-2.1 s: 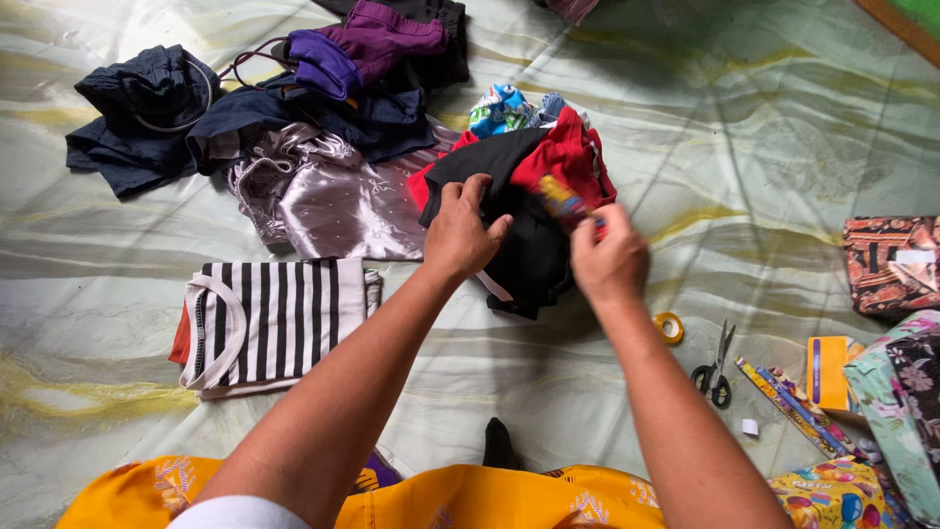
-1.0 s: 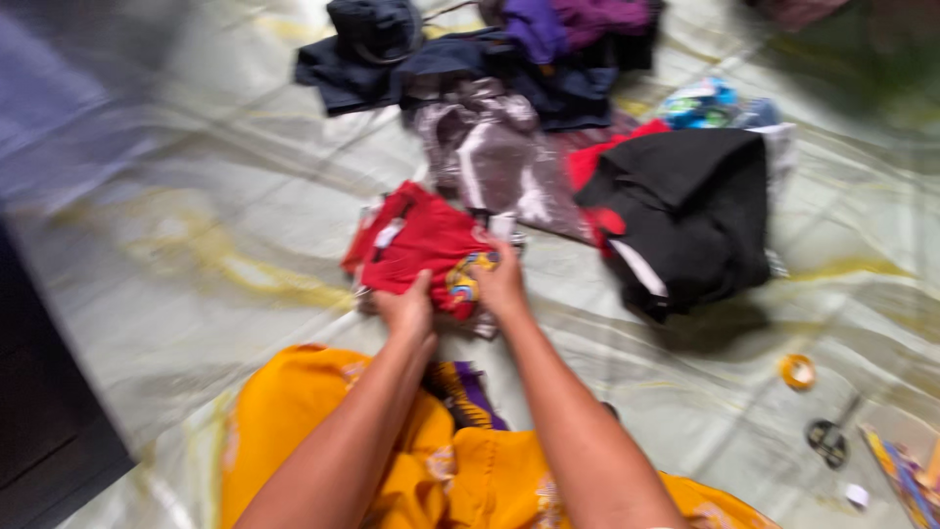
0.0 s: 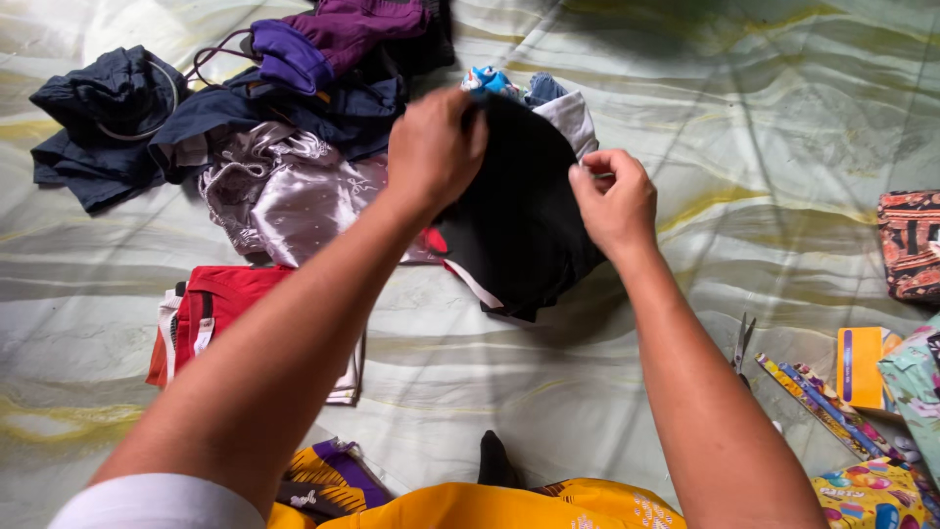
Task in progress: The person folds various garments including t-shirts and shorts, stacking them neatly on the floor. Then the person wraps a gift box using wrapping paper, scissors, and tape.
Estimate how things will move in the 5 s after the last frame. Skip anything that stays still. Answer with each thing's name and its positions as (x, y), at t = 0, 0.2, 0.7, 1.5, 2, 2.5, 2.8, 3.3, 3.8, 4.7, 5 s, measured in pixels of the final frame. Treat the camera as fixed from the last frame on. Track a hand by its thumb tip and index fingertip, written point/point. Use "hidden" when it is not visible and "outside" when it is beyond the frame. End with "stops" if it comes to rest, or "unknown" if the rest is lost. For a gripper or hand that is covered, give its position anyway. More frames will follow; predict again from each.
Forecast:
black Spider-Man t-shirt: (514, 206) (549, 238) (546, 239) (580, 301) (586, 375) (625, 401) (561, 392) (324, 204) (332, 289) (323, 281) (351, 295)
white shorts with blue and yellow print: hidden hidden hidden hidden (571, 306) (562, 337) stops
left hand: (489, 110)/(475, 103) (604, 96)/(585, 104) (466, 216)/(477, 256) (488, 280)/(500, 283) (535, 323)/(511, 338) (564, 386)/(570, 354) (480, 288)/(485, 264) (260, 267)/(270, 290) (268, 300)/(271, 311) (365, 298)/(365, 291) (295, 294)/(256, 289)
right hand: (569, 169)/(585, 161) (639, 107)/(584, 130) (576, 175)/(567, 171) (619, 282)/(606, 282) (592, 320)/(592, 324) (693, 384)/(670, 374) (661, 328)/(637, 319) (450, 284)/(457, 280) (433, 307)/(436, 310) (392, 235)/(379, 243) (416, 266)/(442, 254)

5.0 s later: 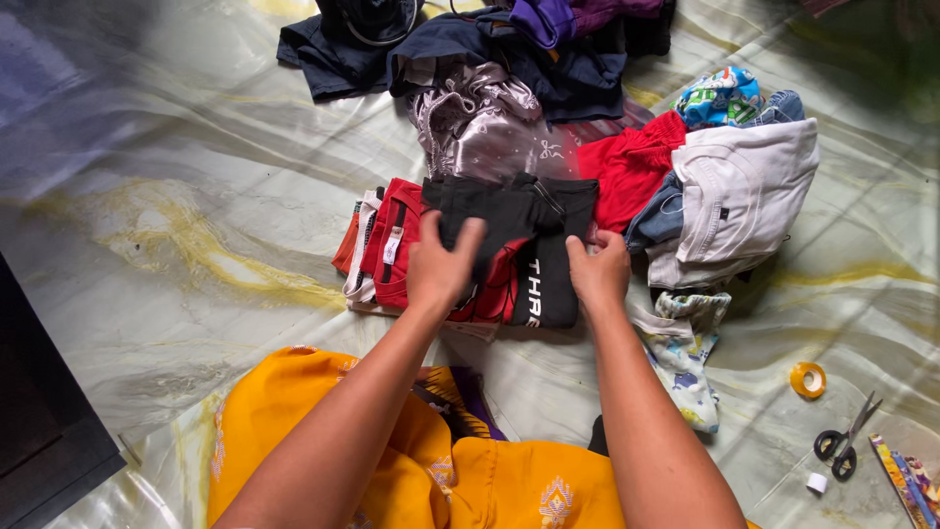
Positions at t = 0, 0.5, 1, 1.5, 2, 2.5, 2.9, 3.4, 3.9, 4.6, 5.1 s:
black Spider-Man t-shirt: (511, 247) (510, 234) (506, 242) (520, 237) (644, 385) (543, 196) (490, 274) (472, 277) (516, 279) (502, 274) (510, 291)
left hand: (471, 231)/(430, 215) (452, 201)/(451, 214) (439, 238)/(405, 233) (466, 286)/(427, 242) (496, 205)/(528, 207) (468, 211)/(472, 168) (414, 303)/(439, 297) (416, 262)/(408, 244) (430, 271)/(417, 247) (445, 306)/(433, 288) (694, 466)/(692, 463)
right hand: (569, 238)/(594, 234) (585, 219)/(569, 214) (583, 239)/(584, 276) (589, 270)/(606, 246) (723, 295)/(695, 244) (677, 224)/(681, 196) (553, 362)/(544, 352) (503, 215)/(524, 181) (650, 286)/(649, 290) (640, 291)/(639, 284) (635, 316)/(669, 292)

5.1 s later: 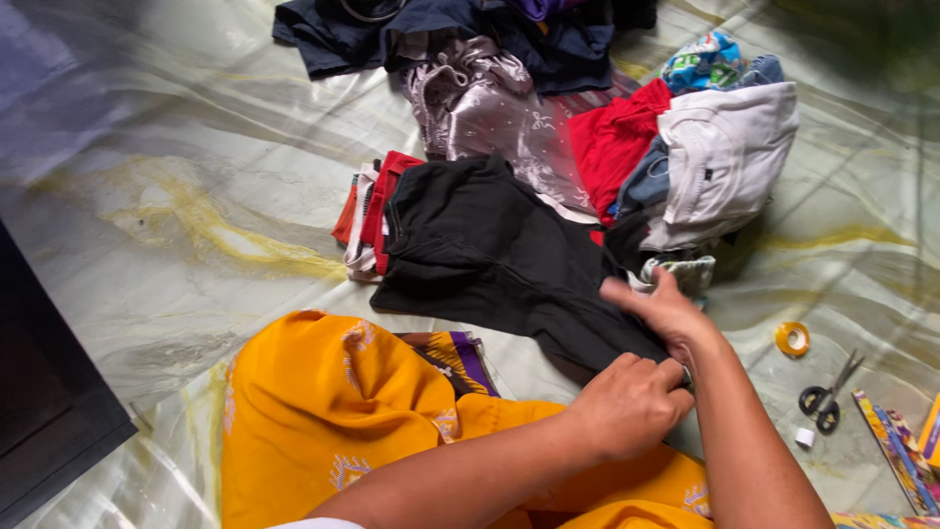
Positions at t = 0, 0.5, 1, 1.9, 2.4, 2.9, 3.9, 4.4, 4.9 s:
red t-shirt with yellow car print: (386, 191) (374, 197) (366, 200) (264, 206) (243, 198) stops
black Spider-Man t-shirt: (499, 257) (533, 272) (533, 272) (533, 272) (533, 272) (533, 272) (563, 249) (559, 261) (549, 261)
black-and-white striped shirt: (363, 235) (355, 229) (348, 224) (284, 264) (275, 258) stops
white t-shirt: (724, 159) (724, 159) (724, 159) (737, 183) (754, 99) (743, 108) stops
white shorts with blue and yellow print: (683, 279) (708, 294) (689, 299) (727, 302) (727, 302) (726, 323) (780, 353) stops
blue denim shorts: (645, 179) (645, 179) (645, 179) (645, 179) (671, 117) (676, 95) stops
silver satin garment: (488, 115) (488, 115) (488, 115) (488, 115) (542, 94) (522, 100) stops
plain red garment: (613, 144) (613, 144) (613, 144) (613, 144) (651, 86) (632, 88) stops
left hand: (674, 414)/(672, 412) (492, 183)/(460, 158) (362, 184)/(326, 192) (238, 169)/(203, 149) (550, 156)/(543, 133) (460, 182)/(443, 136) (473, 266)/(437, 215) (432, 280)/(418, 251) (460, 262)/(445, 240)
right hand: (622, 287)/(655, 265) (648, 284)/(691, 277) (674, 288)/(707, 280) (677, 271)/(684, 285) (695, 152)/(683, 176) (681, 312)/(698, 291) (654, 328)/(698, 323) (700, 351)/(698, 351) (674, 291)/(688, 278)

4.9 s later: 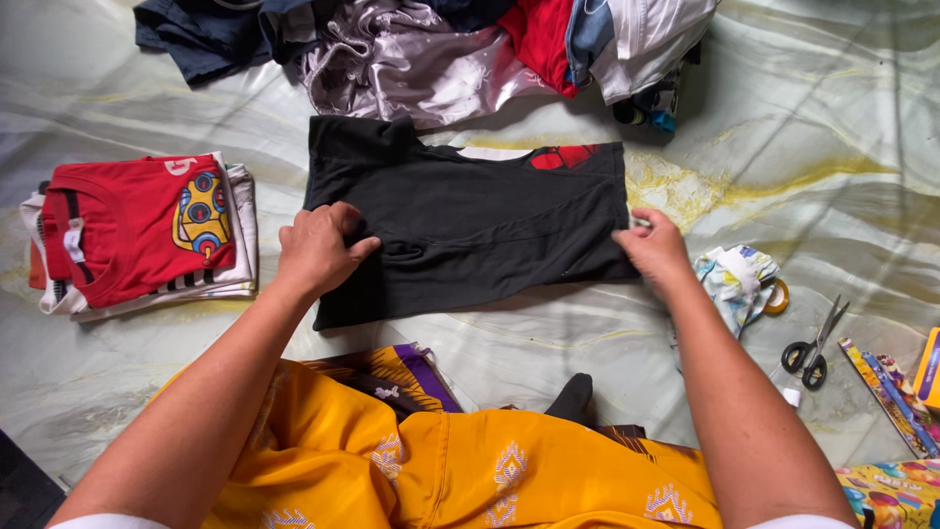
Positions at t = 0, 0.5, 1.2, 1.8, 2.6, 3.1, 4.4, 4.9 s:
black Spider-Man t-shirt: (467, 228) (464, 215) (465, 233) (450, 246) (447, 240) (453, 256) (469, 264) (321, 267)
left hand: (372, 245)/(355, 225) (361, 289)/(306, 256) (347, 251)/(315, 199) (330, 128)/(332, 120) (360, 146)/(348, 115) (356, 284)/(365, 274) (430, 312)/(443, 260) (405, 266)/(373, 208)
right hand: (617, 236)/(631, 220) (611, 267)/(628, 265) (619, 276)/(646, 248) (560, 199)/(566, 160) (575, 198)/(578, 172) (608, 233)/(602, 230) (604, 248)/(624, 223) (362, 204)/(371, 202)

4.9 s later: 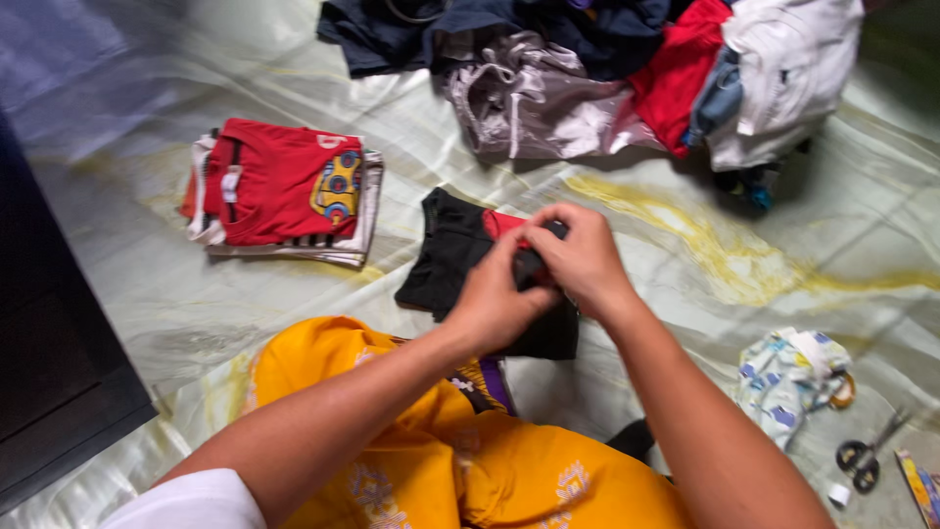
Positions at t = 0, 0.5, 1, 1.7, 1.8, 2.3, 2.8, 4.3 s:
black Spider-Man t-shirt: (485, 276) (497, 256) (493, 243) (336, 190) (335, 186) (489, 208) (553, 265) (560, 255)
black-and-white striped shirt: (294, 242) (294, 242) (294, 242) (294, 242) (307, 241) (452, 275) (511, 188) (448, 221)
white t-shirt: (790, 73) (790, 73) (790, 73) (790, 73) (790, 73) (790, 73) (790, 73) (852, 32)
left hand: (551, 294)/(530, 234) (447, 244)/(409, 186) (519, 246)/(503, 187) (275, 172)/(219, 157) (284, 181)/(251, 181) (435, 192)/(410, 167) (511, 239)/(507, 222) (540, 315)/(592, 256)
right hand: (527, 229)/(529, 229) (548, 239)/(603, 229) (534, 193)/(554, 169) (389, 173)/(421, 178) (365, 181)/(388, 191) (524, 224)/(532, 212) (586, 250)/(603, 187) (782, 118)/(822, 70)

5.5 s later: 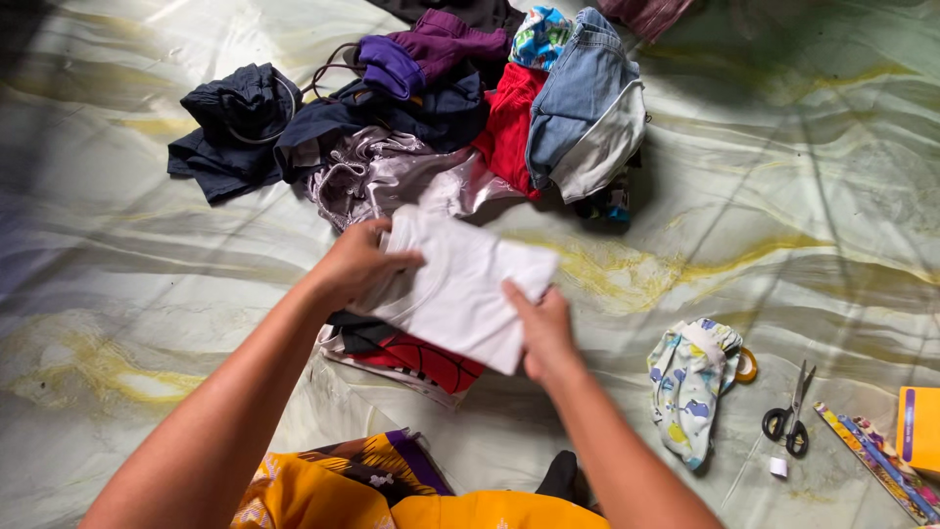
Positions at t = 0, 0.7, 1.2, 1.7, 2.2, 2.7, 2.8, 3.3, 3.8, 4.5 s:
black Spider-Man t-shirt: (404, 353) (404, 353) (404, 353) (404, 353) (250, 330) (225, 330) stops
black-and-white striped shirt: (367, 364) (367, 364) (367, 364) (367, 364) (274, 386) (305, 401) stops
white t-shirt: (458, 287) (398, 323) (380, 328) (385, 320) (338, 317) (321, 318) stops
white shorts with blue and yellow print: (690, 385) (690, 385) (690, 385) (690, 385) (690, 385) (690, 385) (690, 385) (690, 385) (699, 374) (651, 351)
blue denim shorts: (577, 96) (577, 96) (563, 83) (619, 108) (772, 204) (558, 384) (544, 378) (535, 374) (514, 313) (519, 312)
pale grey garment: (605, 151) (605, 151) (606, 124) (612, 105) (735, 155) (601, 306) (577, 305) (581, 321) (567, 279) (555, 254)
left hand: (423, 260)/(412, 241) (358, 322)/(318, 268) (421, 359)/(417, 302) (434, 364)/(421, 290) (412, 380)/(430, 325) (497, 336)/(487, 344) (513, 338)/(507, 343) (527, 351)/(525, 335) (504, 265)/(498, 227) (607, 369)/(597, 345)
right hand: (503, 283)/(512, 282) (435, 332)/(468, 324) (562, 142)/(600, 131) (640, 136)/(644, 133) (807, 171)/(819, 146) (530, 395)/(525, 378) (533, 394)/(522, 397) (579, 318)/(582, 326) (704, 352)/(724, 373) (693, 346)/(680, 324)

